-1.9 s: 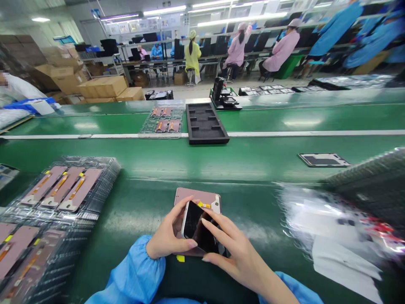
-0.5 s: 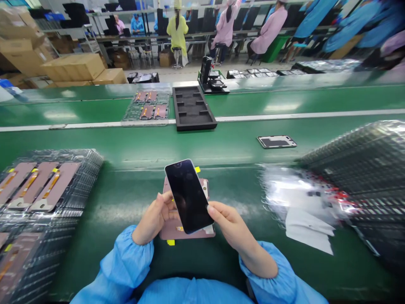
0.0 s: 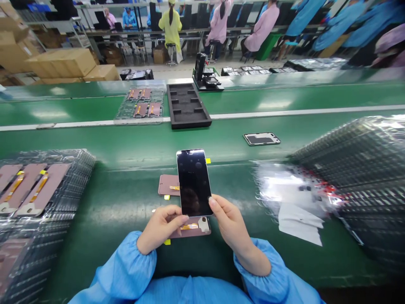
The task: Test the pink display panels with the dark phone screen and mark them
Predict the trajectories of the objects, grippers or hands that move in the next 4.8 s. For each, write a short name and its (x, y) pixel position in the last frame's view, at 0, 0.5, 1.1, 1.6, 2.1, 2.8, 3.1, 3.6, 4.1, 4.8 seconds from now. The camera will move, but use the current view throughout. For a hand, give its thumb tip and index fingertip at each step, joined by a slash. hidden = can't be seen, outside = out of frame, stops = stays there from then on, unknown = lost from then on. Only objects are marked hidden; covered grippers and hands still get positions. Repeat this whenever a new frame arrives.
phone with dark screen: (194, 182) (192, 182) (189, 183) (152, 162) (136, 151) (111, 145) stops
black and silver phone frame: (261, 139) (261, 139) (261, 139) (261, 139) (261, 139) (229, 134) (225, 130) hidden (176, 237) (170, 218)
pink display panel with dark front: (190, 227) (190, 227) (190, 227) (190, 227) (179, 241) (279, 216) (284, 216) (282, 237) (200, 230) (180, 233)
left hand: (189, 216)/(184, 224) (188, 213)/(182, 222) (185, 215)/(186, 209) (140, 154)/(142, 148) (140, 134)/(135, 129) (208, 142)/(203, 133) (201, 137)/(192, 127) (153, 200)/(158, 167) (159, 232)/(168, 186) (174, 235)/(175, 189)
right hand: (210, 201)/(198, 197) (208, 201)/(196, 196) (204, 208)/(192, 195) (189, 220)/(185, 206) (187, 238)/(174, 228) (231, 192)/(218, 191) (245, 185)/(216, 194) (253, 214)/(226, 186) (198, 230)/(194, 199) (188, 238)/(185, 207)

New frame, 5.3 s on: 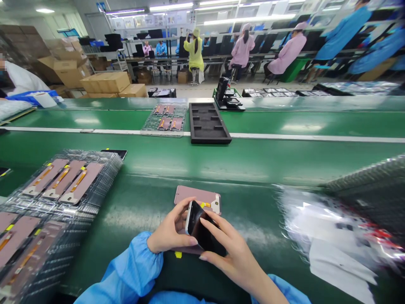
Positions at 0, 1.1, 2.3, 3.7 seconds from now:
black and silver phone frame: (191, 223) (192, 224) (213, 200) (210, 197)
pink display panel with dark front: (207, 230) (206, 230) (212, 201) (208, 197)
left hand: (197, 247)/(196, 199) (197, 249)/(198, 201) (204, 232)/(198, 238) (200, 223)/(191, 233)
right hand: (203, 253)/(202, 220) (202, 257)/(201, 222) (227, 220)/(218, 209) (228, 224)/(212, 212)

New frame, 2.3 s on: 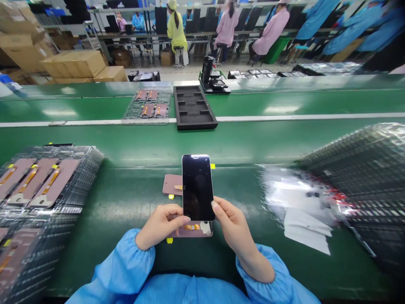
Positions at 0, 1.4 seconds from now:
left hand: (191, 219)/(186, 224) (187, 211)/(179, 221)

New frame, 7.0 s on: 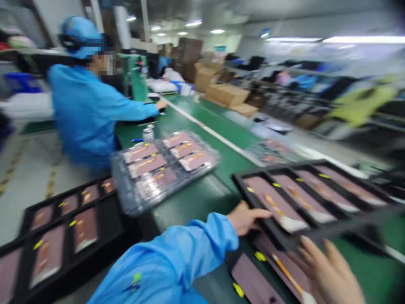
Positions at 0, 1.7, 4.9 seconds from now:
black foam tray with panels: (313, 203) (285, 192) (307, 203)
left hand: (275, 219)/(267, 202) (256, 185)/(250, 179) (203, 191)/(200, 184)
right hand: (301, 239)/(318, 234) (293, 179)/(296, 179) unknown

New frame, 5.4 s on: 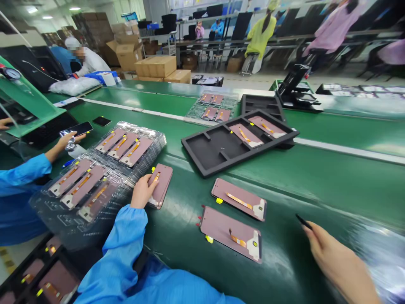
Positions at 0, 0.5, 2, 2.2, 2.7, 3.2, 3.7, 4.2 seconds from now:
black marker pen: (305, 223) (380, 252) (203, 242) (200, 242) (199, 242) (202, 242) (207, 245) (223, 234)
pink display panel: (159, 185) (163, 180) (168, 243) (167, 243) (167, 243) (171, 243) stops
pink display panel: hidden hidden (160, 186) (160, 186) (160, 186) (160, 186) (157, 178) (170, 247)
left hand: (157, 180)/(154, 176) (161, 179)/(153, 169) (173, 234)/(174, 229) (173, 233)/(175, 229) (173, 234)/(176, 229) (163, 201)/(158, 191) (159, 179)/(152, 178) (170, 240)/(165, 236)
right hand: (306, 233)/(303, 228) (354, 241)/(361, 223) (178, 231)/(179, 235) (178, 232)/(178, 236) (177, 231)/(178, 236) (183, 231)/(183, 236) (184, 235)/(184, 240) (201, 222)/(202, 228)

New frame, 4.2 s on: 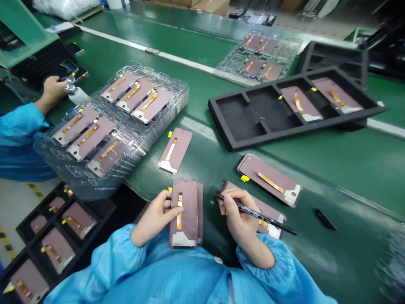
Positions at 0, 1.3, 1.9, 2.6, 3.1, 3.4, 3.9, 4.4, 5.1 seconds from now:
black marker pen: (254, 213) (215, 208) (221, 209) (227, 219) (228, 219) (260, 222) (256, 213) (235, 214) (216, 209)
pink display panel: (184, 214) (189, 213) (189, 213) (199, 230) stops
pink display panel: (175, 150) (175, 150) (175, 150) (178, 149) (178, 146) (176, 167) (188, 213) stops
left hand: (184, 206)/(177, 201) (187, 197)/(189, 193) (187, 197)/(189, 192) (184, 147)/(170, 138) (184, 148)/(171, 133) (182, 156)/(177, 148) (191, 205)/(178, 206) (189, 200)/(193, 196) (190, 199)/(191, 193)
right hand: (225, 196)/(225, 201) (193, 197)/(193, 200) (196, 197)/(197, 201) (202, 202)/(203, 207) (202, 203)/(202, 207) (226, 200)/(226, 204) (226, 196)/(226, 201) (207, 200)/(208, 206) (194, 198)/(195, 201)

